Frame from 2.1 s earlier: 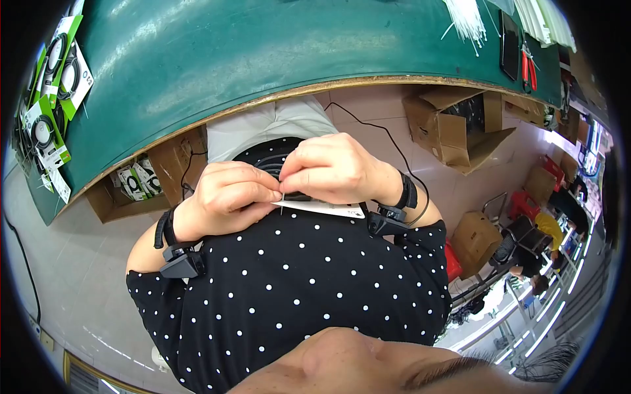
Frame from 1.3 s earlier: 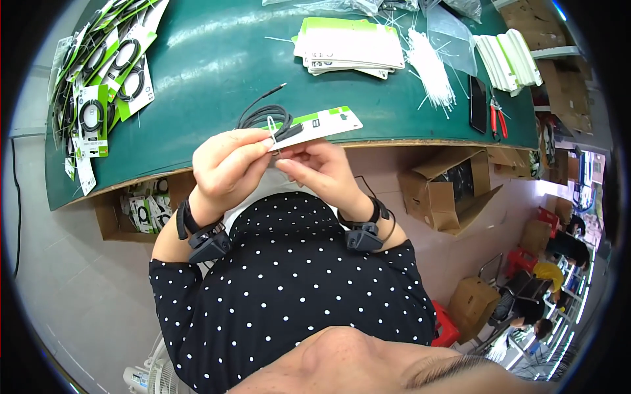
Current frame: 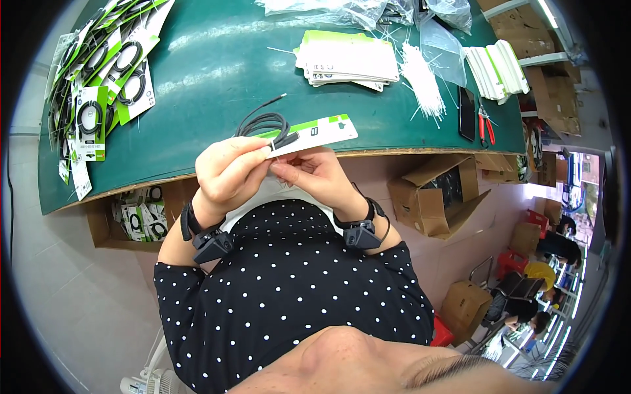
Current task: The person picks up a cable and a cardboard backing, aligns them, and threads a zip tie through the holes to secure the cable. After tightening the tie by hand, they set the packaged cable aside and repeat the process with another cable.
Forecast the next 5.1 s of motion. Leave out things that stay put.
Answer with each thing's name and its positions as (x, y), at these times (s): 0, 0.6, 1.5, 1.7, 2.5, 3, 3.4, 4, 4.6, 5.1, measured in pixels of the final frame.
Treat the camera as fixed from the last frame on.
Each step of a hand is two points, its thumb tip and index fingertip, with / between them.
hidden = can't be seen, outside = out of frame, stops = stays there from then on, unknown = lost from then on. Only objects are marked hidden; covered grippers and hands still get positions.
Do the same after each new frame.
green and white backing card: (299, 137) (298, 139) (294, 176) (290, 177) (288, 181) (288, 182) (288, 180) (288, 187) (298, 233) (303, 231)
coiled black USB cable: (264, 128) (269, 130) (283, 171) (282, 173) (286, 177) (286, 179) (286, 179) (286, 186) (290, 226) (287, 230)
white zip tie: (273, 146) (280, 160) (288, 190) (286, 192) (295, 194) (293, 195) (293, 193) (295, 200) (300, 240) (297, 245)
left hand: (267, 153)/(267, 149) (270, 156)/(266, 149) (276, 201)/(284, 194) (275, 204)/(282, 196) (276, 166)/(279, 155) (280, 168)/(276, 159) (277, 168)/(277, 154) (278, 176)/(278, 165) (282, 213)/(286, 205) (280, 217)/(284, 211)
right hand: (276, 168)/(274, 165) (281, 179)/(281, 180) (338, 156)/(337, 148) (300, 170)/(301, 158) (300, 168)/(299, 154) (300, 170)/(300, 157) (299, 169)/(298, 159) (300, 176)/(299, 166) (303, 206)/(305, 202) (307, 208)/(310, 207)

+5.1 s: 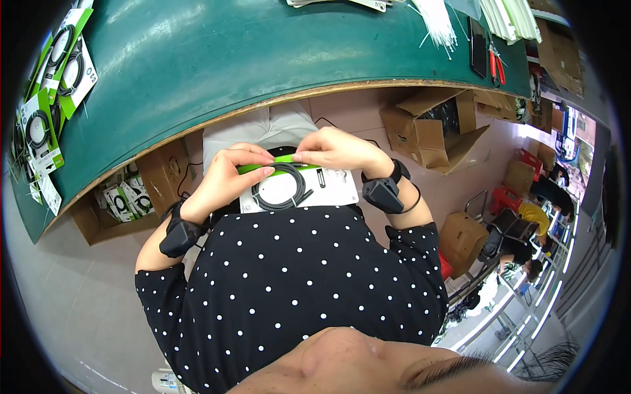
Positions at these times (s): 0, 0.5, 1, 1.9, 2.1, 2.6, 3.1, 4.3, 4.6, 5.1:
green and white backing card: (298, 184) (295, 182) (296, 182) (301, 165) (298, 161) (298, 160) (301, 161) (299, 175) stops
coiled black USB cable: (279, 186) (283, 188) (285, 189) (283, 176) (282, 174) (280, 172) (282, 174) (284, 185) stops
white zip tie: hidden hidden hidden hidden hidden hidden (416, 48) (331, 116) (314, 113) (287, 159)
left hand: (269, 173)/(272, 164) (272, 181)/(273, 167) (272, 180)/(273, 165) (271, 168)/(270, 154) (271, 166)/(270, 152) (271, 164)/(270, 151) (271, 167)/(270, 154) (271, 181)/(273, 168) (273, 185)/(275, 173) (275, 187)/(277, 174)
right hand: (300, 156)/(302, 154) (301, 164)/(300, 155) (295, 180)/(296, 151) (419, 17)/(419, 14) (418, 17)/(416, 14) (418, 16)/(419, 16) (407, 51)/(402, 44) (348, 100)/(345, 96) (323, 119)/(321, 112) (293, 157)/(287, 154)

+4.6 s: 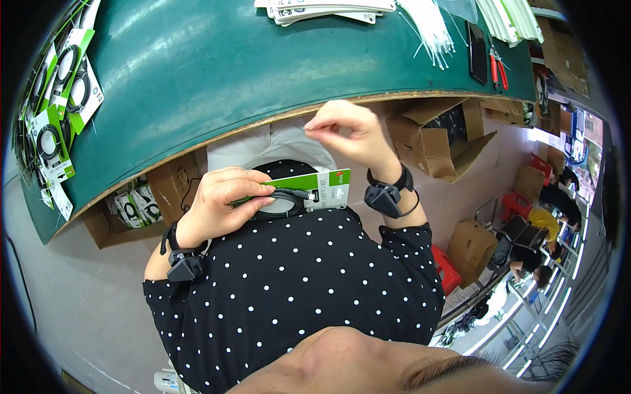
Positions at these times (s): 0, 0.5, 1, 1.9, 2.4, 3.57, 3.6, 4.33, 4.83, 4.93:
green and white backing card: (292, 194) (295, 195) (296, 196) (290, 186) (289, 185) (254, 138) (256, 139) (281, 192) stops
coiled black USB cable: (278, 203) (280, 203) (281, 204) (276, 195) (276, 195) (249, 151) (250, 151) (274, 192) stops
white zip tie: (305, 131) (282, 176) (282, 179) hidden hidden (247, 163) (247, 162) (274, 165) (275, 161) (274, 160)
left hand: (266, 201)/(268, 190) (268, 203)/(270, 192) (268, 203)/(270, 192) (267, 186)/(266, 177) (265, 184)/(264, 174) (228, 168)/(230, 160) (229, 167)/(231, 160) (265, 174)/(263, 169) stops
right hand: (314, 137)/(311, 130) (288, 173)/(281, 171) (290, 178)/(281, 174) (291, 173)/(285, 171) (289, 168)/(282, 168) (275, 209)/(274, 202) (277, 209)/(276, 203) (283, 185)/(278, 178) (281, 177)/(282, 171) (281, 174)/(283, 168)

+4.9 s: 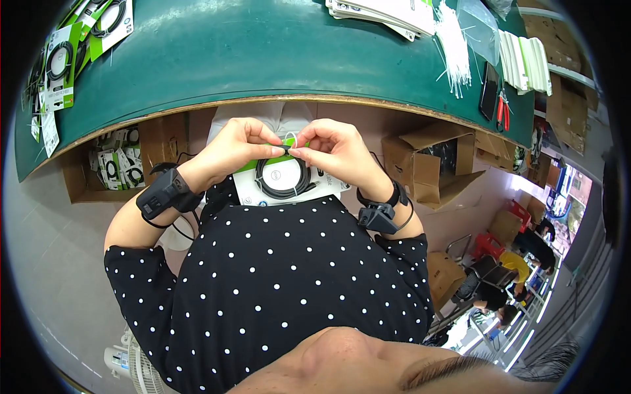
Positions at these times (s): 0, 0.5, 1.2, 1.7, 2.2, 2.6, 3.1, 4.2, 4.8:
green and white backing card: (289, 174) (290, 175) (290, 174) (290, 175) (290, 175) (291, 175) (290, 174) (304, 141) (303, 134)
coiled black USB cable: (282, 173) (284, 175) (285, 176) (286, 177) (286, 177) (286, 177) (286, 177) (278, 149) (273, 144)
white zip tie: (295, 191) (296, 192) (297, 193) (299, 194) (299, 194) (300, 193) (299, 193) (294, 175) (288, 173)
white zip tie: (292, 138) (291, 141) (292, 143) (293, 148) (293, 144) (292, 145) (290, 149) (272, 114) (275, 113)
left hand: (280, 151)/(277, 145) (279, 153)/(279, 148) (281, 152)/(281, 148) (281, 153)/(282, 148) (283, 152)/(283, 147) (281, 153)/(283, 147) (282, 153)/(283, 147) (264, 121)/(265, 110) unknown
right hand: (295, 153)/(298, 148) (295, 157)/(297, 153) (295, 160)/(301, 155) (296, 162)/(300, 159) (297, 158)/(296, 152) (296, 158)/(296, 151) (297, 160)/(298, 156) (318, 131)/(305, 116) (325, 121)/(303, 115)

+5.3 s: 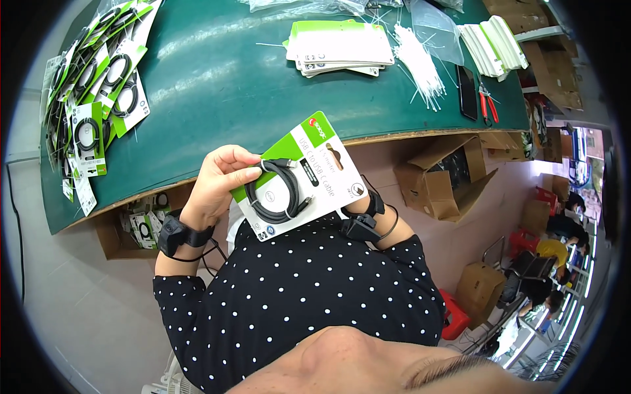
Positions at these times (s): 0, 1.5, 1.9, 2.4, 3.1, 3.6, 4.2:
green and white backing card: (298, 177) (298, 163) (303, 158) (259, 113) (271, 120) (261, 117) (262, 122)
coiled black USB cable: (274, 192) (282, 180) (288, 173) (259, 125) (274, 130) (267, 129) (271, 138)
white zip tie: (289, 215) (305, 192) (311, 182) (282, 116) (296, 119) (288, 117) (289, 123)
white zip tie: (262, 166) (266, 160) (271, 154) (234, 123) (253, 135) (246, 135) (248, 146)
left hand: (255, 172)/(254, 161) (261, 168)/(275, 154) (263, 165)/(280, 153) (237, 133)/(247, 116) (258, 144)/(259, 126) (255, 144)/(254, 126) (266, 160)/(257, 133)
right hand: (304, 173)/(293, 155) (292, 166)/(289, 149) (294, 160)/(289, 143) (313, 109)/(314, 95) (281, 161)/(280, 152) (290, 155)/(288, 143) (287, 139)/(289, 136)

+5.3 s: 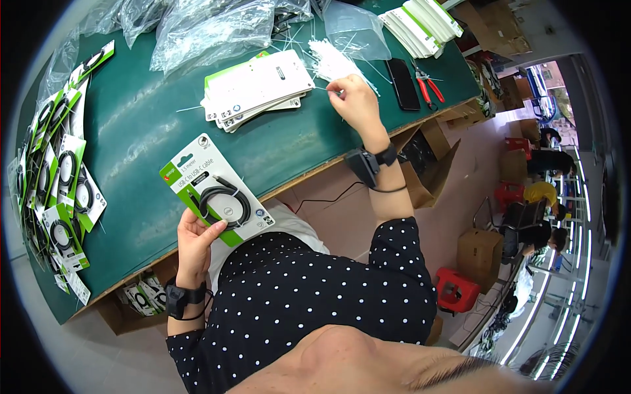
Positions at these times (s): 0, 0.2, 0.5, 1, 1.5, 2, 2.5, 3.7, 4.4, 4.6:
green and white backing card: (216, 190) (204, 193) (208, 242) (255, 301) (256, 304) (232, 288) (211, 204) (205, 196) (206, 193) (192, 190)
coiled black USB cable: (225, 206) (216, 208) (220, 243) hidden hidden hidden (217, 211) (219, 204) (215, 198) (205, 197)
white zip tie: (237, 192) (228, 195) (241, 209) (278, 274) (279, 268) (252, 226) (225, 192) (229, 184) (222, 178) (213, 177)
white zip tie: (204, 216) (197, 218) (193, 212) (215, 273) (218, 276) (191, 239) (199, 223) (205, 219) (198, 211) (190, 213)
white zip tie: (337, 92) (321, 107) (316, 140) (270, 225) (249, 232) (244, 234) (236, 228) (234, 219) (225, 228) (225, 231)
left hand: (223, 224)/(212, 199) (217, 227)/(203, 200) (222, 249)/(208, 229) (240, 292)/(237, 286) (243, 296)/(239, 291) (233, 277)/(225, 265) (214, 230)/(209, 208) (217, 223)/(203, 200) (211, 217)/(201, 196) (203, 217)/(187, 196)
right hand: (335, 93)/(336, 92) (326, 113)/(323, 110) (311, 152)/(308, 145) (270, 206)/(265, 207) (257, 215)/(249, 216) (256, 221)/(247, 221) (247, 235)/(237, 223) (244, 220)/(240, 215) (234, 233)/(228, 231) (242, 245)/(237, 242)

